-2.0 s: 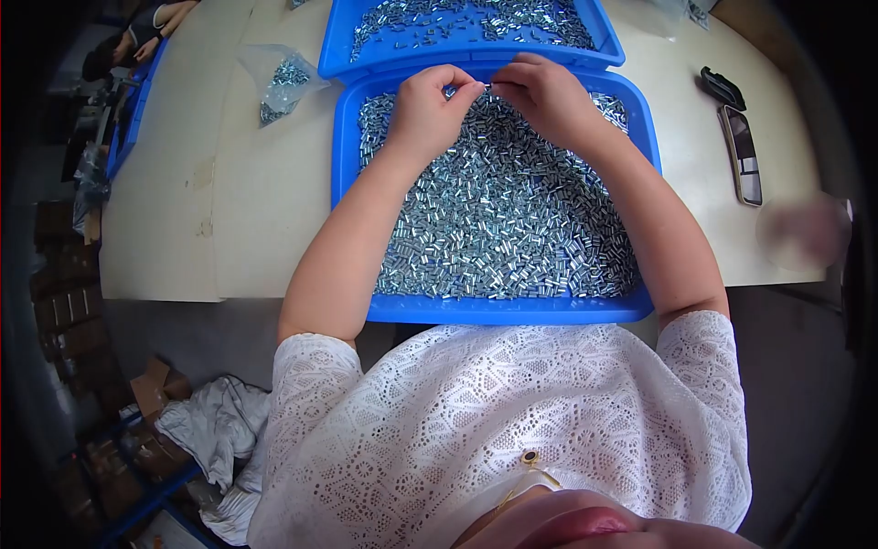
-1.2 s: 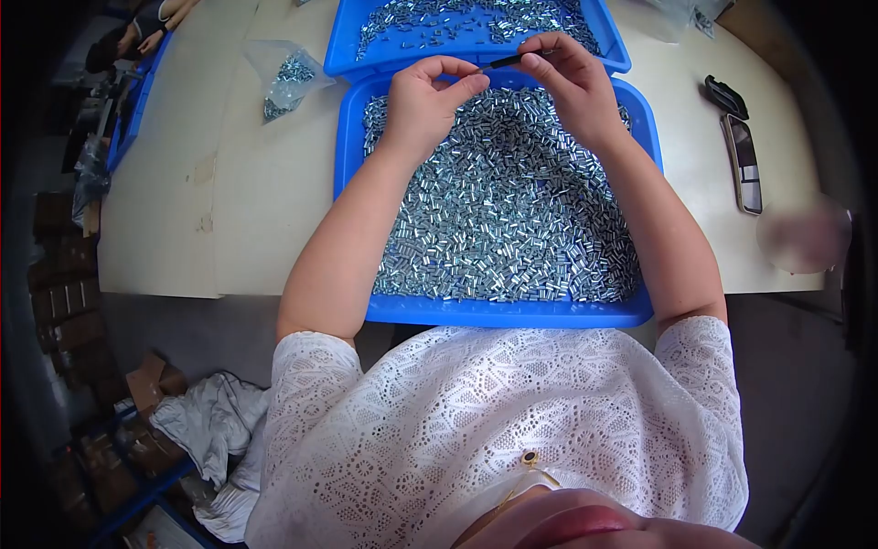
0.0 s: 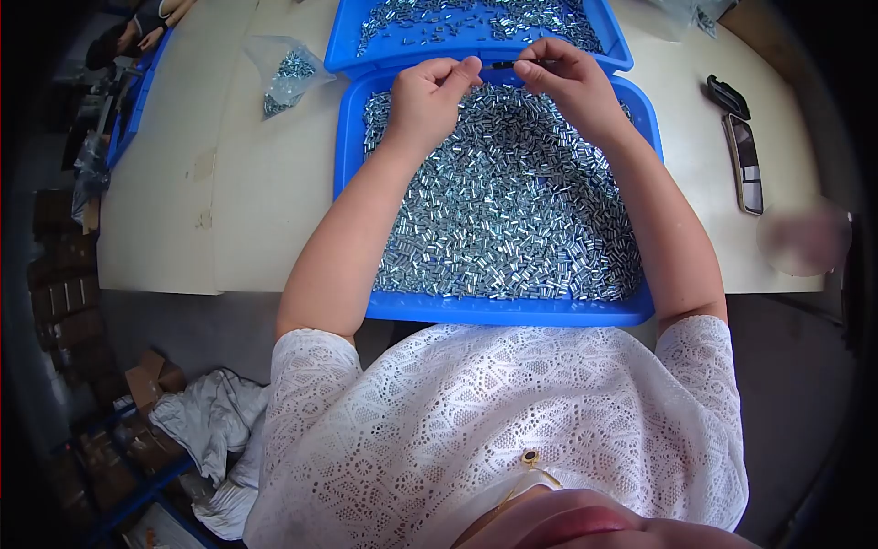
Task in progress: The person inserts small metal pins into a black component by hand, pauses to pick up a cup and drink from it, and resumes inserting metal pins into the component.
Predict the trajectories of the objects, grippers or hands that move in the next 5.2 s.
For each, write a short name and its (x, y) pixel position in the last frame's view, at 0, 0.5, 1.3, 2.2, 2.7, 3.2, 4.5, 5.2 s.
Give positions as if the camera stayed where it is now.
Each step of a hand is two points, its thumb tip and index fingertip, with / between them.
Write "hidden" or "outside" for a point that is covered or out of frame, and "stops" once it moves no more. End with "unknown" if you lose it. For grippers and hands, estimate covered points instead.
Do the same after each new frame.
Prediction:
thin black rod tool: (506, 65) (505, 60) (502, 65) (503, 79) (499, 86) (498, 88) (501, 71) (499, 75)
left hand: (479, 64)/(478, 78) (447, 69)/(450, 45) (456, 64)/(467, 60) (482, 96)/(474, 79) (484, 97)/(485, 80) (483, 104)/(484, 82) (489, 88)/(477, 58) (477, 81)/(474, 77)
right hand: (519, 62)/(520, 66) (516, 66)/(518, 64) (514, 71)/(516, 64) (512, 79)/(516, 74) (506, 87)/(512, 80) (503, 94)/(504, 86) (512, 68)/(512, 77) (510, 76)/(513, 82)

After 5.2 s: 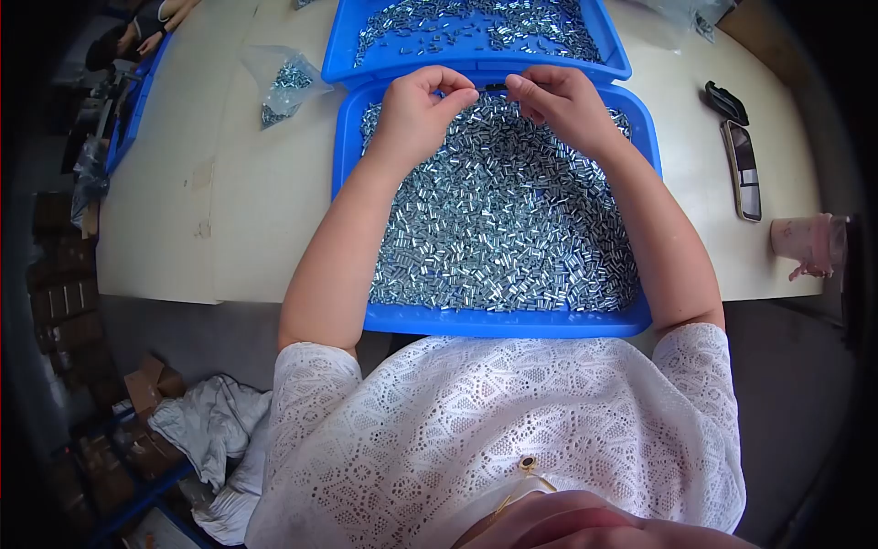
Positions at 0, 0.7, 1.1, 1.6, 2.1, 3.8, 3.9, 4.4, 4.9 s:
thin black rod tool: (497, 86) (504, 77) (500, 88) (510, 68) (509, 78) (506, 78) (502, 79) stops
right hand: (508, 88)/(511, 93) (516, 72)/(514, 81) (507, 94)/(503, 80) (529, 60)/(523, 54) (519, 71)/(522, 74) (512, 72)/(508, 88) (511, 85)/(508, 88) (511, 76)/(512, 103) (511, 75)/(511, 97)

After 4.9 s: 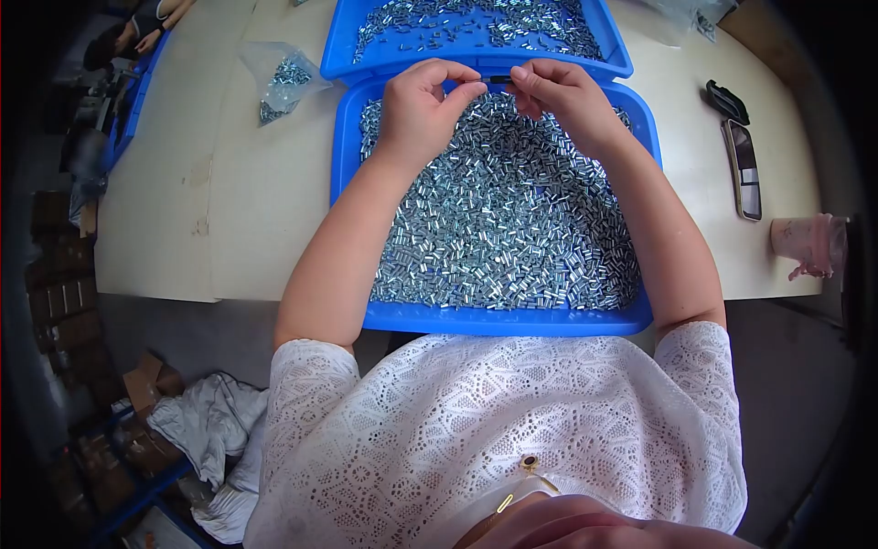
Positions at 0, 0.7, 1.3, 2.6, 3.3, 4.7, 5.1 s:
thin black rod tool: (502, 80) (506, 83) (502, 83) (515, 60) (512, 61) (512, 63) (501, 78)
left hand: (480, 87)/(473, 77) (482, 91)/(476, 82) (481, 86)/(476, 81) (444, 57)/(448, 76) (350, 26)/(371, 19) (480, 85)/(462, 64) (479, 89)/(481, 67)
right hand: (513, 72)/(512, 94) (514, 70)/(521, 103) (514, 70)/(509, 94) (525, 67)/(522, 56) (524, 67)/(522, 58) (525, 65)/(522, 57) (514, 79)/(509, 67)

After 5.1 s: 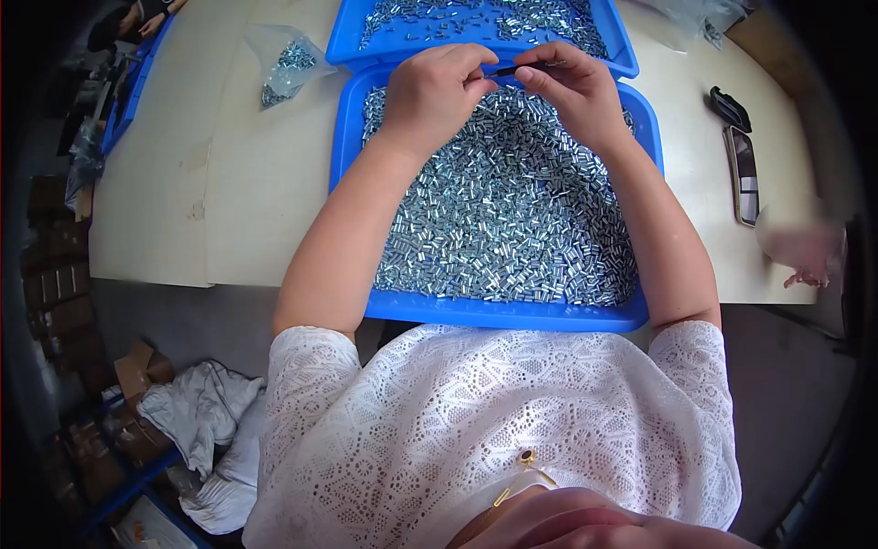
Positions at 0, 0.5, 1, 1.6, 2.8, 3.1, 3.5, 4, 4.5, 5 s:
thin black rod tool: (509, 70) (506, 77) (503, 78) (513, 63) (511, 60) (512, 64) (513, 72) (533, 77) stops
small silver metal pin: (490, 75) (488, 82) (486, 78) (494, 59) (495, 59) (498, 63) (504, 71) (510, 75) (501, 75) (498, 81)
left hand: (486, 80)/(489, 58) (489, 84)/(490, 64) (488, 84)/(487, 64) (491, 68)/(480, 64) (491, 63)/(481, 58) (491, 65)/(482, 61) (497, 73)/(489, 67) (503, 80)/(492, 75) (503, 86)/(494, 76) (509, 87)/(490, 76)
right hand: (522, 72)/(517, 60) (518, 76)/(525, 83) (514, 68)/(517, 85) (526, 54)/(525, 87) (524, 64)/(520, 69) (529, 57)/(520, 64) (515, 82)/(512, 70) (521, 84)/(522, 68) stops

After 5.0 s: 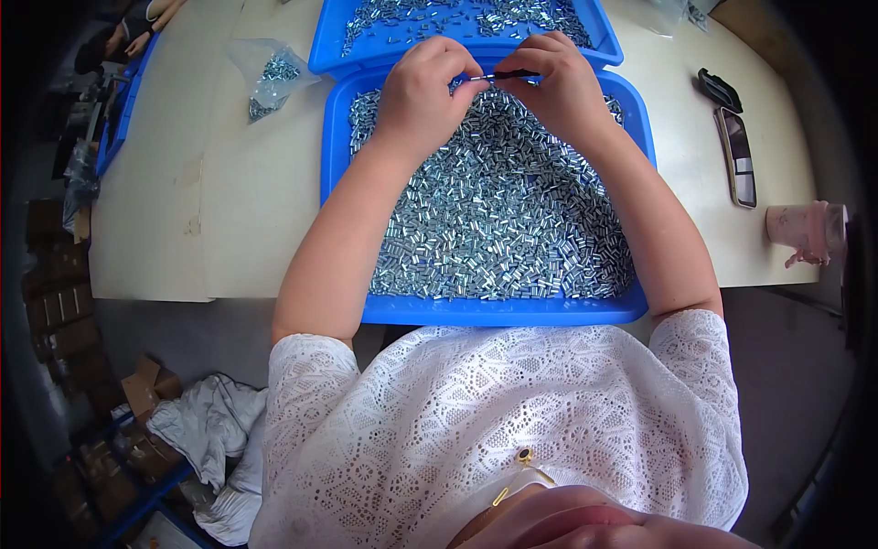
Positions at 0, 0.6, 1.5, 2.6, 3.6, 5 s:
thin black rod tool: (513, 74) (521, 69) (499, 58) (497, 62) (506, 38) (505, 40)
left hand: (491, 84)/(471, 74) (489, 85)/(475, 87) (475, 75)/(468, 67) (474, 75)/(461, 72) (376, 154)/(383, 108) (347, 191)/(324, 141)
right hand: (502, 82)/(503, 68) (517, 67)/(515, 54) (520, 57)/(513, 51) (511, 51)/(517, 74) (526, 36)/(520, 47) (524, 38)/(525, 49)

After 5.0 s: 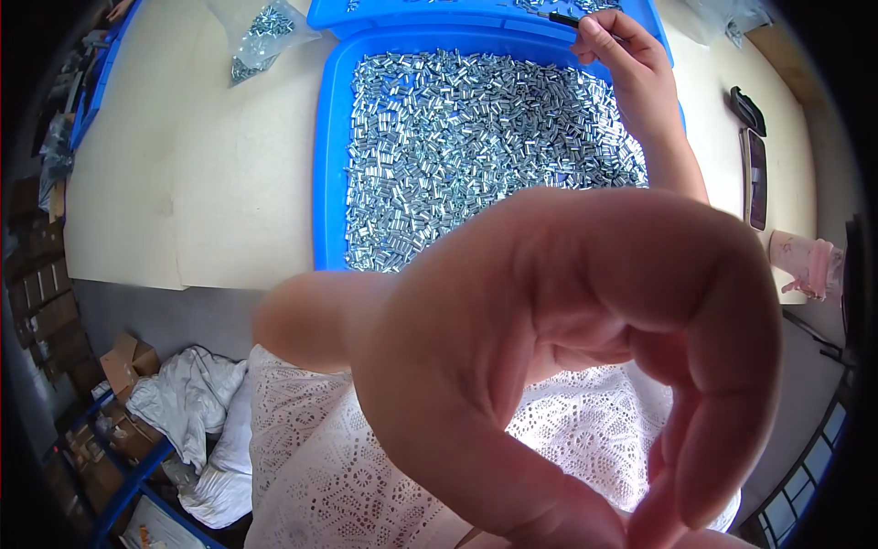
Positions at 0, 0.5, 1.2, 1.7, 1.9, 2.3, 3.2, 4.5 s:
thin black rod tool: (564, 19) (564, 19) (705, 11) (707, 13) (705, 13) (706, 14) (684, 5) (679, 8)
handful of silver metal pins: hidden hidden hidden hidden (626, 34) outside hidden hidden
left hand: (538, 417)/(553, 340) (482, 426)/(405, 341) (549, 3)/outside (626, 52)/(627, 31) (624, 49)/(622, 38) outside outside outside
right hand: (588, 23)/(584, 35) (587, 23)/(584, 32) (718, 31)/(703, 24) (721, 31)/(706, 26) (720, 31)/(704, 26) (719, 29)/(704, 25) (700, 19)/(685, 17) (690, 17)/(686, 28)

